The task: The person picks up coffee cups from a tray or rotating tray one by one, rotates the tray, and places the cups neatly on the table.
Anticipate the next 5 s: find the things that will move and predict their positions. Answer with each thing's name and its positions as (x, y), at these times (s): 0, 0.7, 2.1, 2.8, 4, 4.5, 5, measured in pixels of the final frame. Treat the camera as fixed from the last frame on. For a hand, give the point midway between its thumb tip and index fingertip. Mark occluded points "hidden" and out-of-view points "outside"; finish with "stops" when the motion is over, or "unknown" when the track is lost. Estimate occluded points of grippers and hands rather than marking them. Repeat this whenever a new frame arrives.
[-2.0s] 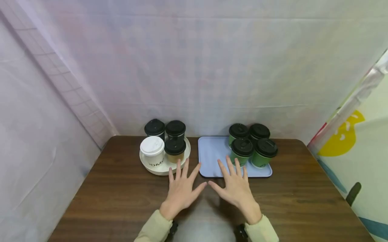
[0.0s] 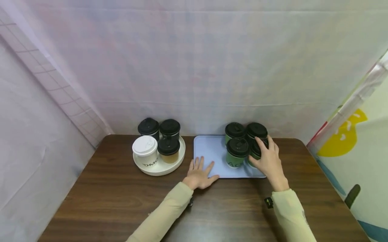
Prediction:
green coffee cup with black lid: (257, 153) (258, 153) (265, 158) (273, 162) (288, 170) (296, 173) (299, 176)
right hand: (250, 147) (251, 146) (258, 150) (265, 154) (279, 161) (287, 163) (291, 165)

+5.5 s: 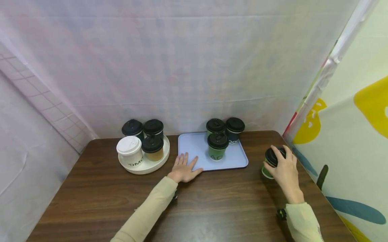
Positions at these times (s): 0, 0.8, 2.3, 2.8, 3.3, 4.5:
black coffee cup with black lid: (234, 130) (234, 130) (233, 130) (234, 130) (236, 132) (242, 145)
right hand: (265, 155) (243, 148) (228, 127) (229, 127) (231, 128) (237, 140)

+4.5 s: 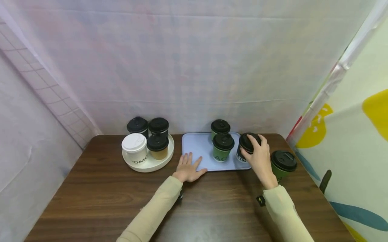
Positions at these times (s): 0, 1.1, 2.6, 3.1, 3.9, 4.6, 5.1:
black coffee cup with black lid: (247, 147) (254, 162) (258, 168) stops
green coffee cup with black lid: (222, 147) (222, 147) (222, 147) (222, 147) (220, 146) (223, 149) (229, 158)
right hand: (242, 142) (248, 156) (253, 161) (223, 148) (214, 142) (217, 145) (222, 153)

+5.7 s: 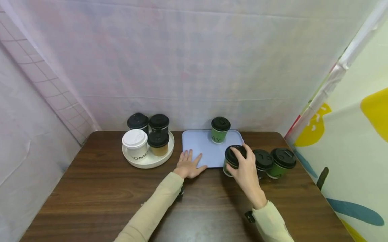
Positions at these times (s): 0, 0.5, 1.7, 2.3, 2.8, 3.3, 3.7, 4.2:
right hand: (227, 156) (229, 162) (228, 161) (228, 163) (217, 142) (210, 125) stops

